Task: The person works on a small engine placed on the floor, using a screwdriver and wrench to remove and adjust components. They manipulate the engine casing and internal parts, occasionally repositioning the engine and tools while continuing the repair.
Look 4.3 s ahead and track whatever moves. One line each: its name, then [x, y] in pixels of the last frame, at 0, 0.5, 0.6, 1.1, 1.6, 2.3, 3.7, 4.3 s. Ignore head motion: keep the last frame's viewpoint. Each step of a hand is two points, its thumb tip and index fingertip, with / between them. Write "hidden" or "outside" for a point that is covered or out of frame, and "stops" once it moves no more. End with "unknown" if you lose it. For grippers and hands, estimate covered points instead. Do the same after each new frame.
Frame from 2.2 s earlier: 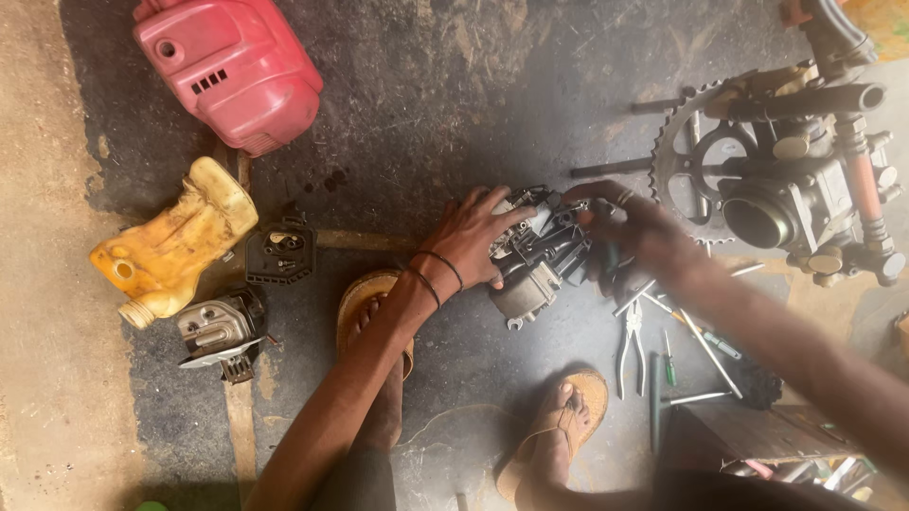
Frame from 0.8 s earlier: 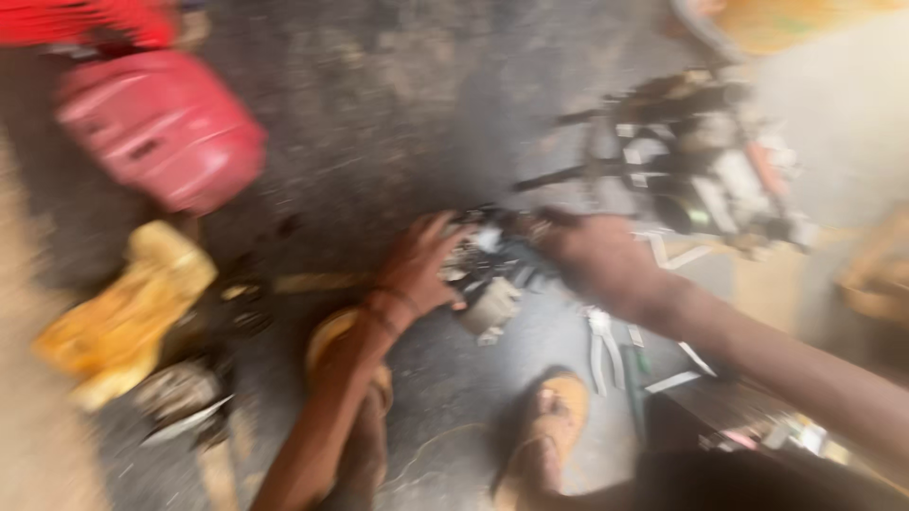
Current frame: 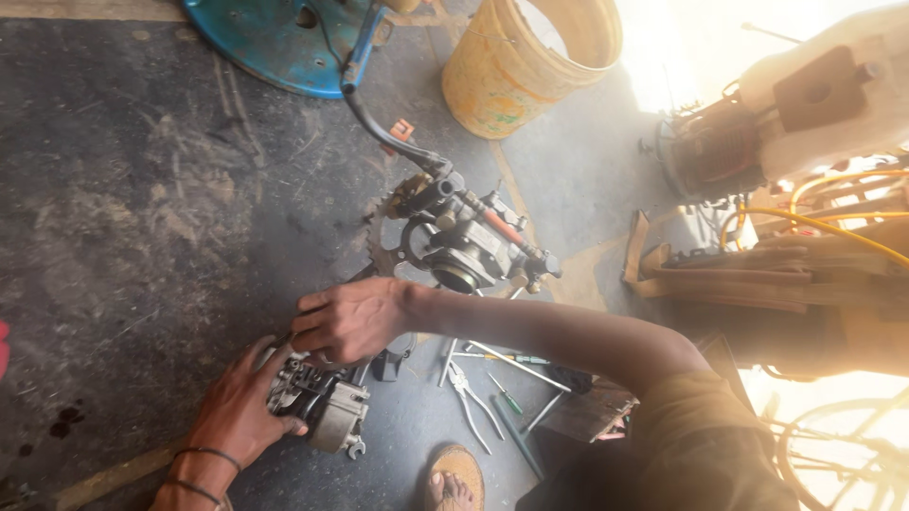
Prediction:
small metal engine block: [315, 397] [323, 389] [318, 384] [301, 402] [296, 379] [285, 366] [293, 393] [290, 387]
left hand: [303, 435]/[286, 340] [308, 420]/[284, 337] [301, 416]/[291, 330] [293, 429]/[281, 335] [278, 405]/[278, 353] [283, 396]/[272, 327] [285, 420]/[252, 348] [279, 414]/[259, 336]
right hand: [337, 368]/[326, 337] [311, 363]/[287, 363] [308, 374]/[296, 377] [267, 346]/[293, 353] [260, 384]/[265, 350] [259, 369]/[207, 358] [242, 373]/[209, 369] [251, 318]/[250, 312]

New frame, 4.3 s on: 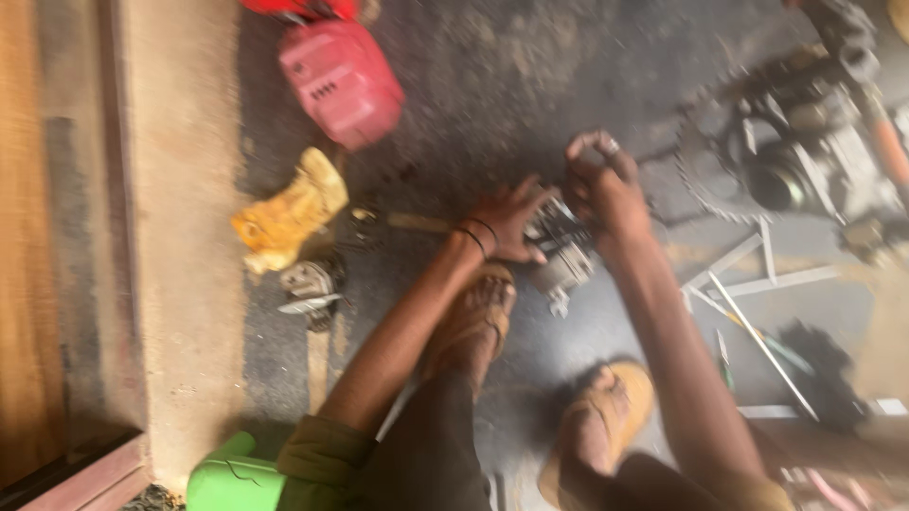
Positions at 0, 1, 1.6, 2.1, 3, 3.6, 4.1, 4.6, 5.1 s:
small metal engine block: [557, 244] [569, 234] [569, 234] [569, 234] [576, 235] [528, 222] [532, 224] [534, 225] [551, 220]
teal T-handle wrench: hidden hidden hidden hidden [713, 373] hidden hidden hidden [747, 392]
left hand: [535, 262]/[552, 188] [373, 257]/[356, 244] [369, 253]/[357, 238] [361, 245]/[358, 232] [598, 219]/[608, 206] [599, 222]/[615, 217] [597, 225]/[619, 218] [596, 225]/[615, 214] [615, 223]/[630, 208]
right hand: [571, 157]/[575, 150] [690, 299]/[678, 289] [673, 339]/[660, 329] [719, 383]/[710, 373] [701, 408]/[693, 396] [707, 403]/[696, 391] [708, 396]/[698, 384] [701, 389]/[690, 378] [707, 387]/[698, 371]

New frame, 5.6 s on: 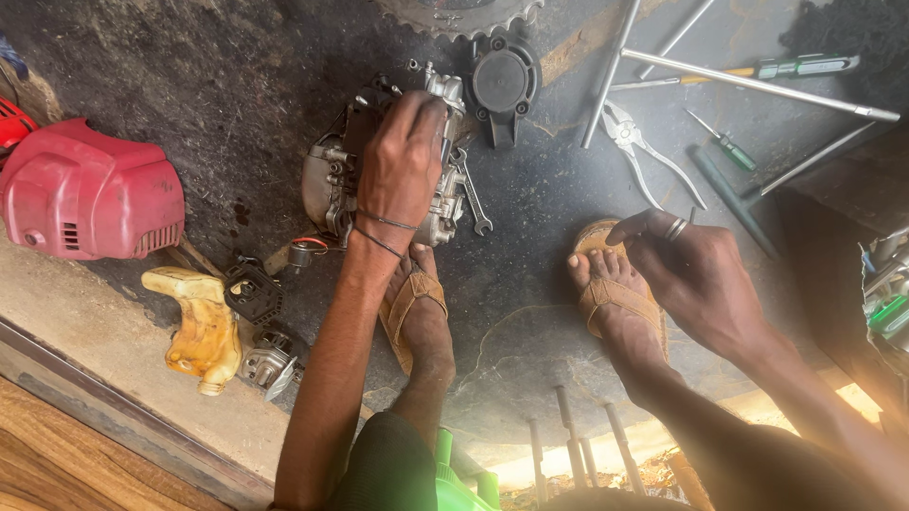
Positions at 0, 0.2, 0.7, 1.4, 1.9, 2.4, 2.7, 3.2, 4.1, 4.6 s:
teal T-handle wrench: [687, 221] [683, 218] [638, 177] [511, 164] [407, 104] [382, 104] [398, 111] [422, 89] [433, 52] [418, 115]
left hand: [430, 130]/[439, 104] [433, 136]/[442, 105] [436, 126]/[436, 113] [440, 120]/[432, 92] [433, 111]/[428, 91] [435, 112]/[430, 90] [431, 113]/[424, 85] [430, 131]/[428, 108] [439, 122]/[434, 95] [437, 121]/[432, 97]
right hand: [636, 248]/[620, 236] [630, 247]/[616, 237] [597, 248]/[555, 190] [516, 162]/[495, 131] [444, 101]/[402, 75] [389, 122]/[356, 92] [390, 108]/[378, 83] [408, 123]/[411, 88] [438, 80]/[442, 21] [416, 175]/[399, 68]

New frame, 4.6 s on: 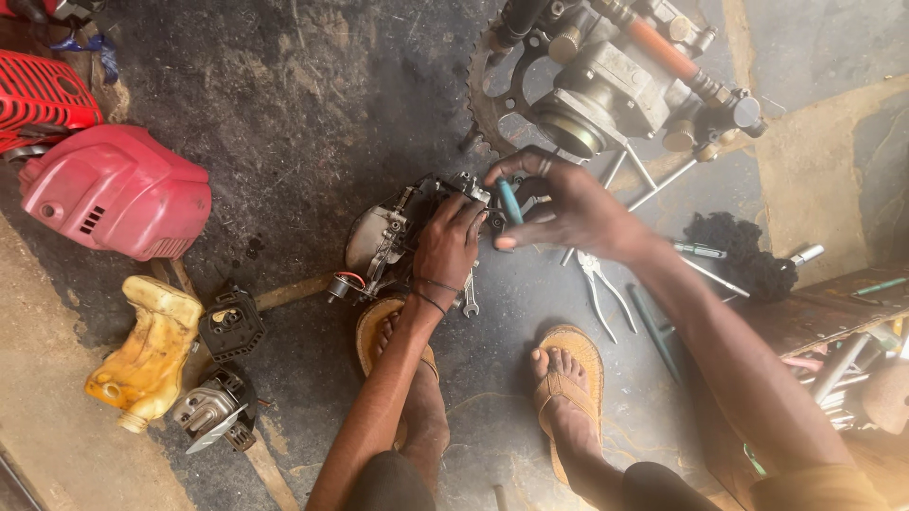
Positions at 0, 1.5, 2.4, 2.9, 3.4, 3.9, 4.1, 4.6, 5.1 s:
small metal engine block: [411, 241] [412, 237] [412, 234] [413, 236] [416, 235] [406, 240] [406, 240] [391, 233] [401, 223]
teal T-handle wrench: [508, 203] [510, 194] [513, 181] [502, 195] [510, 191] [500, 182] [517, 195] [507, 250] [507, 251]
left hand: [484, 215]/[485, 198] [485, 213]/[487, 196] [484, 212]/[485, 197] [485, 212]/[485, 194] [487, 216]/[489, 200] [324, 265]/[339, 248] [327, 239]/[326, 243] [339, 167]/[333, 197] [427, 189]/[411, 174]
right hand: [504, 241]/[495, 170] [494, 212]/[500, 190] [512, 174]/[504, 142] [502, 224]/[476, 181] [497, 172]/[489, 164] [501, 175]/[506, 154] [513, 161]/[494, 161] [499, 270]/[504, 250] [525, 250]/[511, 208]

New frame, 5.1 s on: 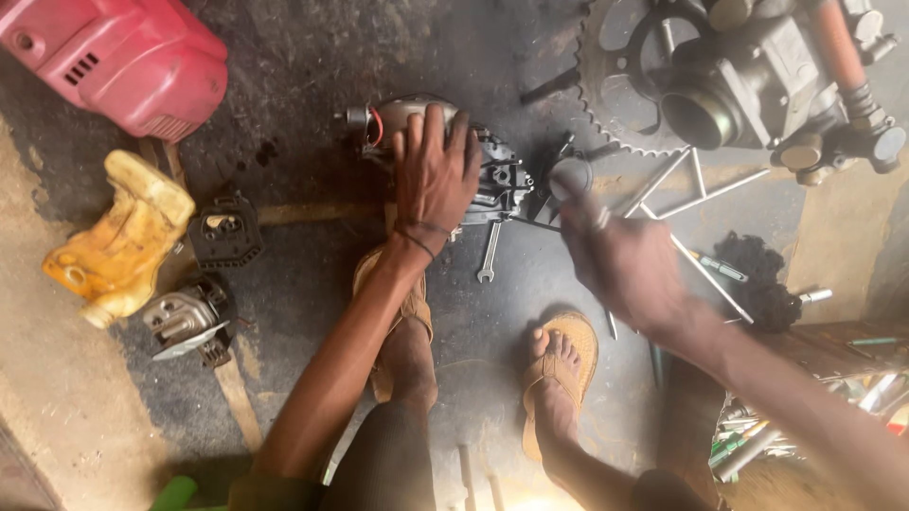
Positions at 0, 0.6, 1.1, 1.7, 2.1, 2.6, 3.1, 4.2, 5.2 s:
teal T-handle wrench: [557, 227] [558, 226] [563, 233] [563, 214] [560, 227] [566, 204] [540, 219] [547, 214] [509, 233]
right hand: [580, 230]/[573, 181] [573, 203]/[565, 158] [580, 251]/[561, 250] [568, 215]/[561, 200] [561, 253]/[557, 193] [570, 200]/[553, 202] [558, 211]/[558, 206] [553, 184]/[556, 156] [491, 273]/[502, 233]

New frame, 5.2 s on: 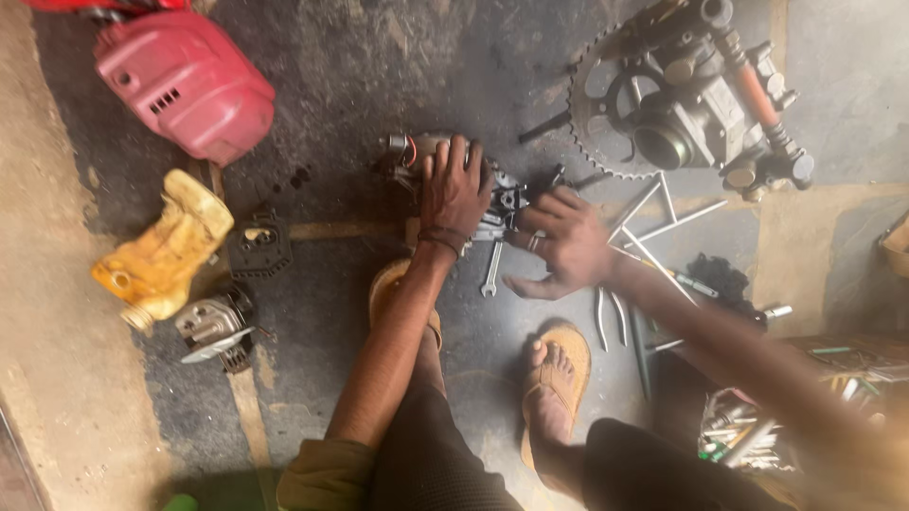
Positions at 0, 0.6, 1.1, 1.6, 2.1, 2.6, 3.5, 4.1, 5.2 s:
teal T-handle wrench: [528, 241] [541, 233] [524, 237] [560, 218] [545, 224] [619, 229] [623, 222] [615, 198] [580, 184]
left hand: [493, 174]/[477, 146] [489, 168]/[478, 149] [492, 163]/[480, 143] [494, 170]/[484, 151] [468, 168]/[486, 147] [527, 175]/[534, 166] [511, 181]/[537, 186] [514, 180]/[531, 184] [520, 179]/[526, 186]
right hand: [513, 274]/[521, 242] [547, 196]/[555, 226] [529, 267]/[517, 275] [561, 201]/[570, 193] [549, 248]/[544, 199] [608, 244]/[611, 203] [613, 257]/[610, 220] [609, 205]/[616, 176] [588, 191]/[593, 174]

